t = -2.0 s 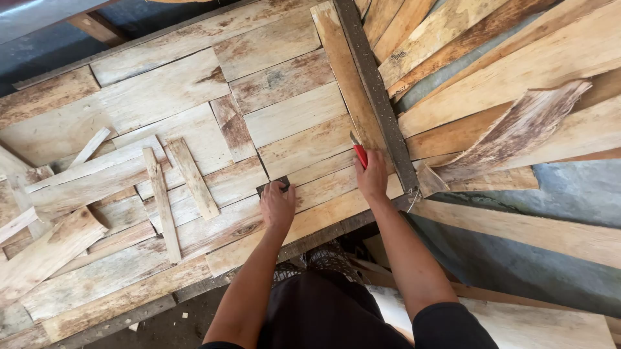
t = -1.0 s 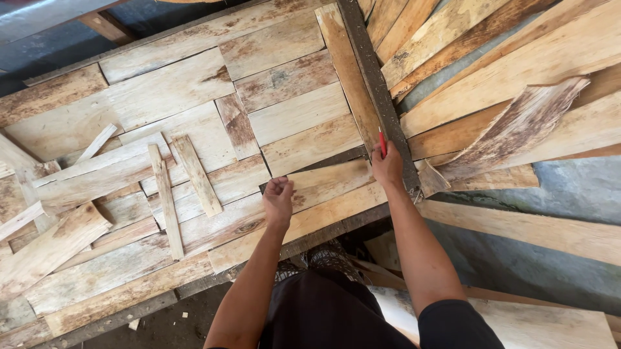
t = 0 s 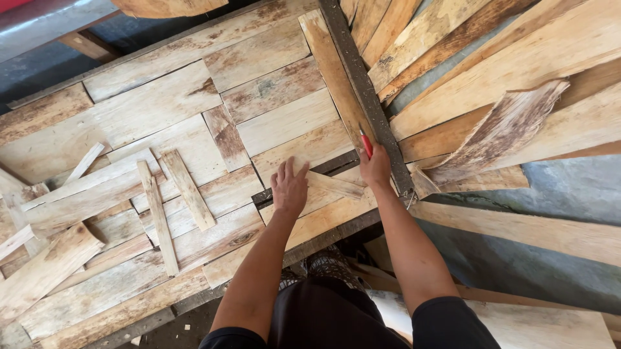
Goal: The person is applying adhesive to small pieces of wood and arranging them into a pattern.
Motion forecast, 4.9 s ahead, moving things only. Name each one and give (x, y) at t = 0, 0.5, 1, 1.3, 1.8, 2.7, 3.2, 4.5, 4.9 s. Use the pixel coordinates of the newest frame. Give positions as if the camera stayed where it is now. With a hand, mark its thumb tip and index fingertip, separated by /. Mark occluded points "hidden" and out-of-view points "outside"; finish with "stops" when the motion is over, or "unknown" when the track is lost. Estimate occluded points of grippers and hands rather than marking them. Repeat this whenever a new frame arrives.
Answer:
red utility knife: (366, 143) (356, 178) (345, 173) (348, 179) (359, 177) (358, 168) (357, 160) (350, 151) (355, 162)
narrow pale veneer strip: (331, 184) (330, 187) (327, 182) (329, 172) (336, 169) (336, 169) (336, 169) (333, 160) (232, 159)
long tan veneer strip: (339, 89) (345, 101) stops
left hand: (306, 181)/(307, 163) (308, 185)/(309, 174) (305, 166)/(286, 148) (304, 189)/(310, 184) (331, 209)/(313, 188) (307, 216)/(296, 192) (307, 217)/(296, 192) (306, 215)/(294, 193) (305, 208)/(298, 195)
right hand: (361, 149)/(368, 145) (343, 187)/(346, 188) (335, 187)/(337, 186) (337, 181)/(337, 181) (346, 181)/(348, 180) (358, 178)/(361, 165) (359, 170)/(362, 166) (332, 155)/(340, 159) (341, 166)/(345, 168)

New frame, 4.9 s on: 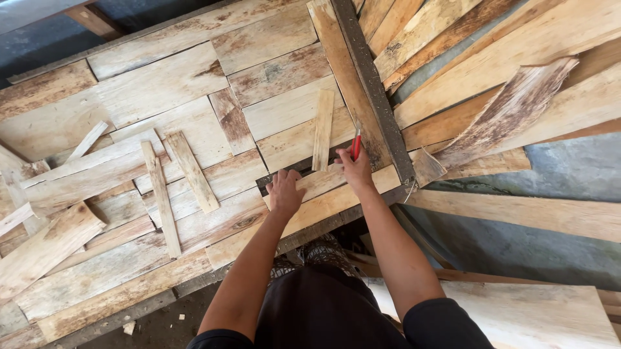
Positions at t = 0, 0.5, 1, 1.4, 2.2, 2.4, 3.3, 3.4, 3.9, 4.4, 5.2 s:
red utility knife: (356, 145) (378, 152) (341, 158) (336, 153) (332, 164) (330, 165) (329, 168) (329, 168) (337, 170) (375, 175) (377, 174)
wider veneer strip with brown spots: (318, 182) (305, 173) (301, 162) (309, 181) (312, 184) stops
left hand: (305, 191)/(298, 177) (291, 181)/(293, 181) (289, 182)/(286, 179) (259, 191)/(258, 186) (266, 194)/(263, 197) (266, 195)/(263, 197) (283, 208)/(272, 191) (285, 210)/(272, 191) (289, 211)/(271, 190) (300, 206)/(293, 186) (266, 191)/(265, 180)
right hand: (342, 149)/(346, 151) (362, 151)/(362, 153) (333, 169)/(336, 167) (338, 162)/(340, 159) (331, 173)/(336, 161) (330, 174)/(336, 162) (330, 176)/(334, 165) (330, 178)/(332, 165) (335, 177)/(338, 164) (364, 180)/(375, 169) (365, 179)/(375, 169)

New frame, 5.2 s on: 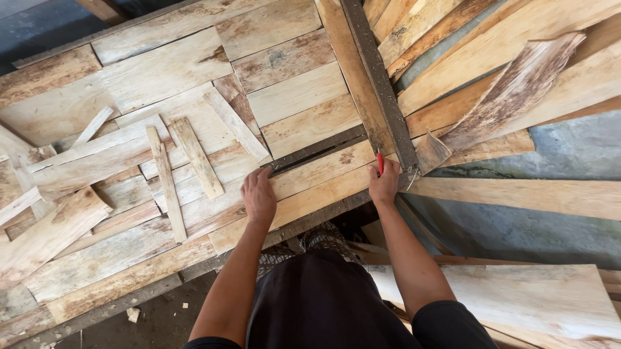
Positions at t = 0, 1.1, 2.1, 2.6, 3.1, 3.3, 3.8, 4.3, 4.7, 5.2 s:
red utility knife: (380, 162) (243, 141) (379, 140) (378, 128) (343, 136) (336, 139) (336, 138) (361, 130) (370, 117) (370, 121)
narrow pale veneer strip: (237, 124) (227, 124) (316, 142) (323, 146) stops
long tan veneer strip: (353, 74) (353, 74) (354, 67) (348, 65) (358, 70) (358, 70) (358, 70) (358, 70) (351, 60) (351, 61)
left hand: (270, 179)/(269, 168) (245, 184)/(253, 181) (285, 163)/(286, 168) (294, 163)/(294, 168) (295, 167)/(282, 163) (294, 168)/(283, 165) (293, 169)/(286, 168) (294, 173)/(278, 156) (292, 174)/(283, 164) (296, 174)/(289, 165)
right hand: (369, 167)/(379, 157) (245, 153)/(255, 136) (367, 137)/(373, 132) (365, 133)/(377, 128) (344, 144)/(346, 135) (337, 148)/(339, 136) (336, 148)/(338, 135) (358, 139)/(364, 123) (369, 124)/(376, 110) (369, 126)/(370, 118)

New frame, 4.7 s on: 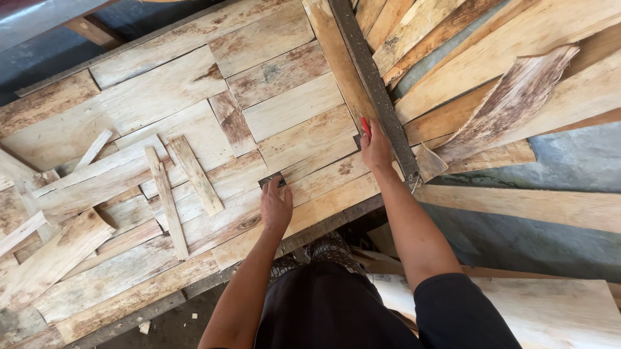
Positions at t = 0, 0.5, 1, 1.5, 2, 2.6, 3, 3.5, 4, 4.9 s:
red utility knife: (366, 126) (366, 131) (356, 136) (361, 132) (362, 133) (364, 131) (367, 129) (368, 129) (368, 129) (276, 196)
narrow pale veneer strip: (318, 158) (317, 159) (317, 159) (321, 158) (323, 158) (324, 159) (324, 158) (325, 158) (332, 155) (332, 155)
long tan veneer strip: (343, 71) (343, 72) (342, 74) (343, 72) (345, 73) (345, 72) (345, 72) (345, 73) (346, 75) (353, 81)
left hand: (288, 187)/(279, 178) (291, 187)/(284, 178) (289, 185)/(283, 179) (293, 185)/(286, 179) (296, 184)/(290, 177) (296, 184)/(290, 178) (297, 183)/(291, 176) (298, 185)/(291, 177) (256, 192)/(256, 187) (214, 194)/(193, 191)
right hand: (365, 134)/(372, 119) (365, 136)/(365, 128) (358, 143)/(357, 135) (359, 138)/(361, 129) (361, 139)/(364, 131) (362, 137)/(365, 130) (365, 136)/(367, 128) (366, 136)/(368, 127) (365, 138)/(367, 128) (272, 202)/(276, 195)

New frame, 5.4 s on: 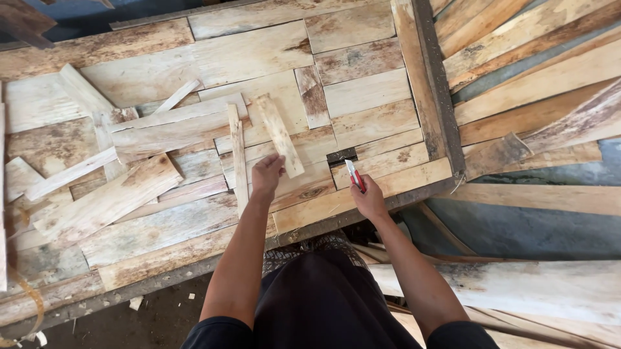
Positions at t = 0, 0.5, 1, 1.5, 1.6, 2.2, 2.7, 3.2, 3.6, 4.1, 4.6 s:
red utility knife: (357, 178) (360, 179) (362, 187) (381, 167) (385, 158) (377, 146) (375, 145) stops
short yellowish veneer strip: (279, 136) (311, 156) (328, 169) (338, 178) (331, 172) (332, 168) (331, 167) stops
left hand: (283, 157)/(282, 156) (310, 179)/(309, 178) (332, 185)/(329, 184) (309, 182)/(306, 180) (304, 179)/(300, 178) (305, 173)/(302, 174) (303, 172)/(298, 171) (320, 182)/(314, 162) (320, 179)/(319, 161) (323, 178)/(323, 160) (324, 176)/(324, 157)
right hand: (351, 184)/(353, 183) (351, 185)/(347, 182) (351, 192)/(350, 189) (372, 172)/(371, 173) (377, 163)/(375, 161) (368, 153)/(376, 151) (366, 154)/(374, 152) (366, 154)/(374, 153) (365, 154)/(374, 151) (359, 158)/(371, 156) (357, 158)/(370, 155)

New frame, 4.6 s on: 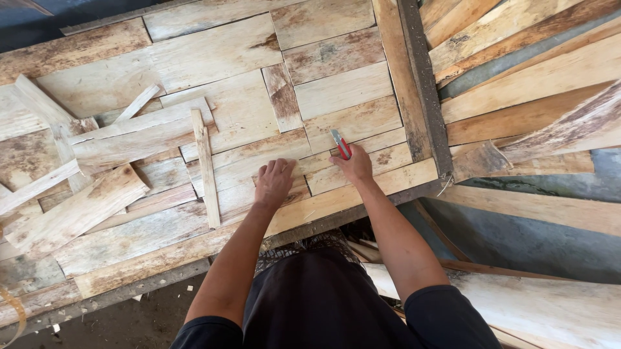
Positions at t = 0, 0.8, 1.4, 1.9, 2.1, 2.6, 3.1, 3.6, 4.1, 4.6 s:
red utility knife: (343, 146) (342, 145) (341, 145) (345, 144) (333, 155) (314, 172) (309, 176) stops
right hand: (328, 160)/(342, 156) (328, 158)/(343, 156) (328, 158)/(344, 158) (337, 149)/(345, 152) (333, 164)/(334, 165) (315, 188)/(320, 164) (311, 193)/(314, 167) (309, 191)/(314, 166) (308, 195)/(312, 166) (306, 196)/(311, 166)

